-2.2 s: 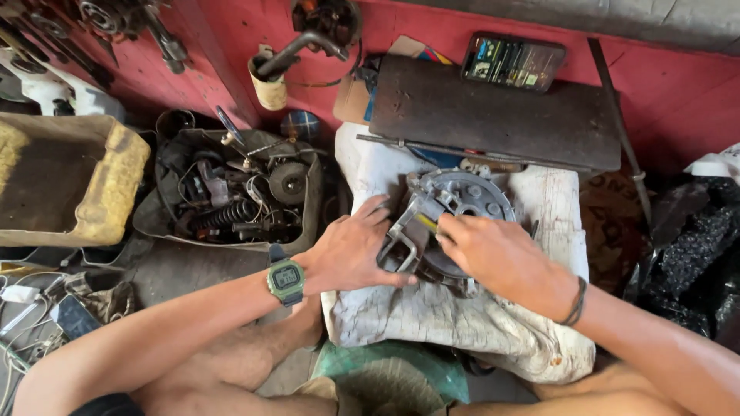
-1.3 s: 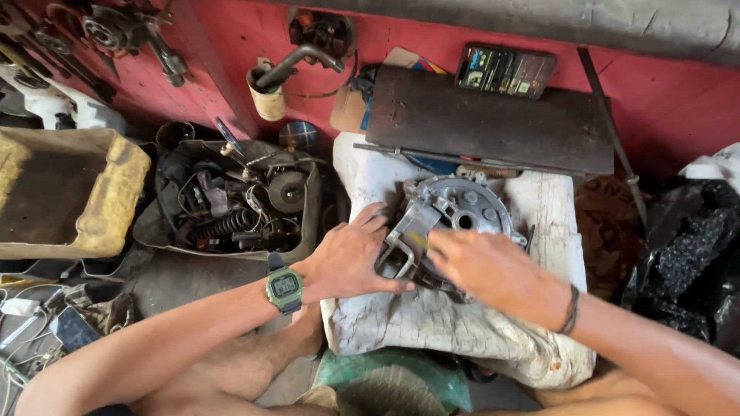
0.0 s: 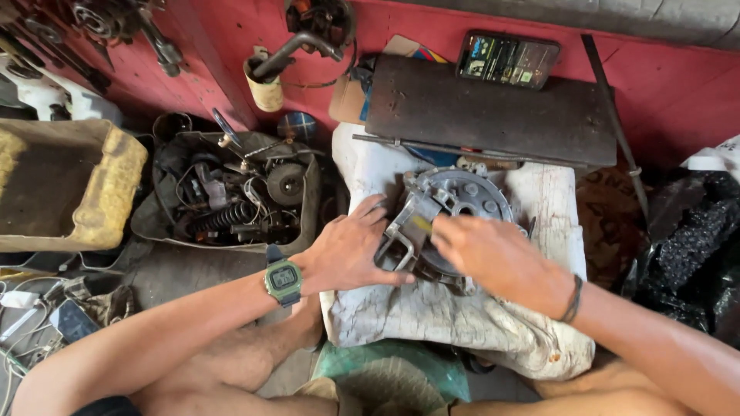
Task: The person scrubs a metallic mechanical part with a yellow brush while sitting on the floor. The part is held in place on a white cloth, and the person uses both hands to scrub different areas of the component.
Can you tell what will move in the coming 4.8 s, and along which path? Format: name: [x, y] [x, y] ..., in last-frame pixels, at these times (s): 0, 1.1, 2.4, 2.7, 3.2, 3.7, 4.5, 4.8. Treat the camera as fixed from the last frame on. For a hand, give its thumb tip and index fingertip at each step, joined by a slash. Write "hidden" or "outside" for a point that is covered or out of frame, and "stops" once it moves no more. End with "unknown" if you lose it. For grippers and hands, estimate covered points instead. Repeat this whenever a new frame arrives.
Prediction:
right hand: [440, 241]/[439, 230] [437, 251]/[425, 232] [443, 238]/[438, 222] [441, 246]/[433, 236] [434, 254]/[434, 242] [435, 256]/[436, 243] [440, 238]/[437, 226] [445, 238]/[442, 225]

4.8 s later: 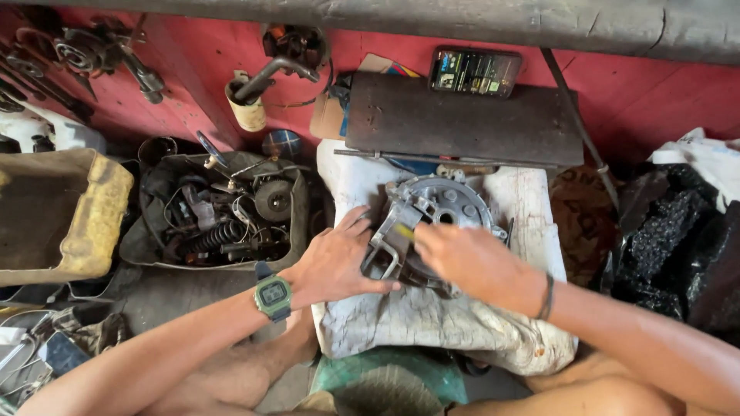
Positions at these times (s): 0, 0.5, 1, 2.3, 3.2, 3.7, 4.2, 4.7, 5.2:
yellow brush: [407, 232] [402, 245] [401, 247] [400, 243] [399, 248] [398, 248] [396, 245] stops
right hand: [427, 246]/[424, 234] [419, 260]/[417, 247] [416, 258]/[414, 246] [418, 255]/[416, 245] [412, 266]/[414, 254] [414, 265]/[406, 249] [412, 263]/[406, 245] [413, 259]/[409, 244] [416, 254]/[411, 242]

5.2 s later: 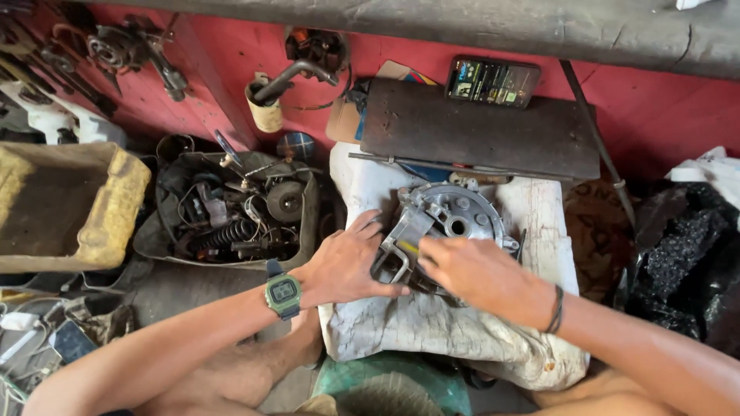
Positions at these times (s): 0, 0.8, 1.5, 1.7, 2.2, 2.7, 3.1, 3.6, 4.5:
right hand: [428, 262]/[424, 250] [433, 251]/[425, 231] [441, 264]/[431, 254] [427, 269]/[427, 255] [427, 271]/[427, 257] [428, 271]/[426, 253] [433, 257]/[434, 246] [437, 262]/[432, 253] [436, 252]/[427, 233]

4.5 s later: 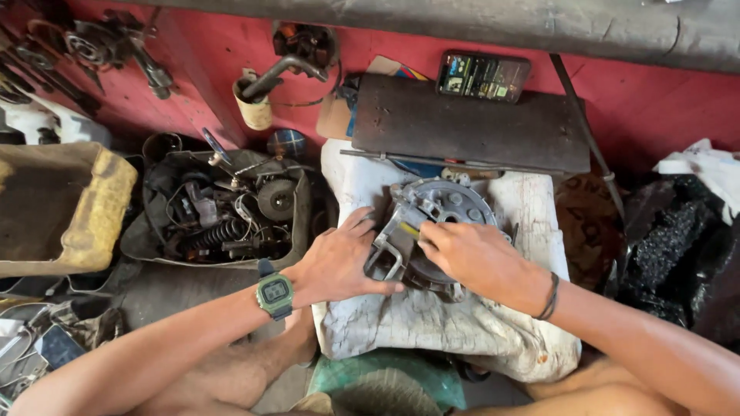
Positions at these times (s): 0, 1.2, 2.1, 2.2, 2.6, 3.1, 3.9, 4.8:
right hand: [428, 246]/[420, 227] [433, 249]/[431, 236] [430, 257]/[425, 248] [438, 247]/[432, 239] [432, 253]/[427, 243] [434, 250]/[428, 246] [447, 247]/[438, 241] [441, 243]/[434, 234]

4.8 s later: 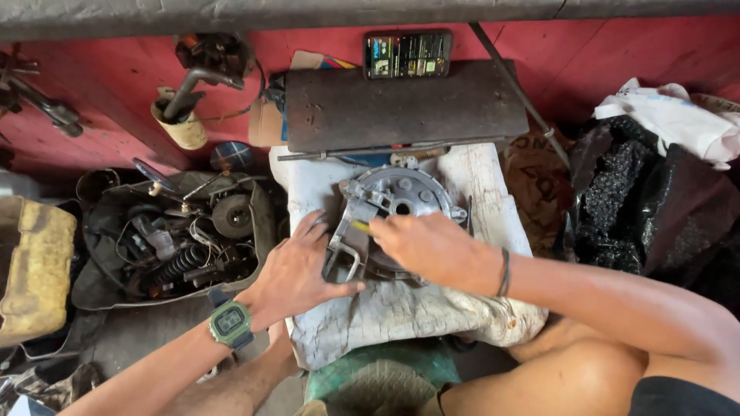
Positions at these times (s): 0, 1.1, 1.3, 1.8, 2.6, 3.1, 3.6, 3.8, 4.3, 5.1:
yellow brush: [363, 226] [357, 241] [343, 226] [358, 232] [343, 233] [350, 236] [361, 256] [362, 249] [372, 262] [377, 239]
right hand: [388, 237]/[380, 229] [384, 249]/[374, 241] [363, 242]/[358, 229] [379, 243]/[369, 228] [366, 246]/[363, 235] [369, 249]/[366, 238] [377, 272]/[379, 255] [376, 261]/[369, 244] [386, 278]/[388, 265] [390, 247]/[389, 234]

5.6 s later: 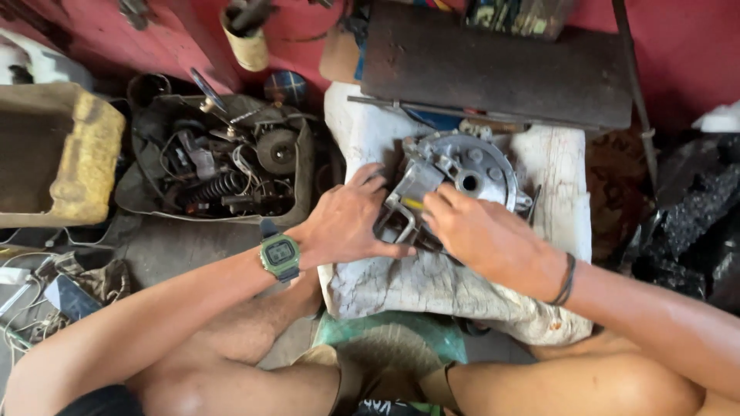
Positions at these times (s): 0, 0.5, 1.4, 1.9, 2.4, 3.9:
yellow brush: [415, 205] [413, 196] [407, 192] [410, 194] [417, 185] [422, 190]
right hand: [429, 222]/[434, 210] [432, 212]/[430, 202] [444, 207]/[430, 204] [442, 207]/[431, 204] [445, 200]/[436, 195] [459, 207]/[448, 202]

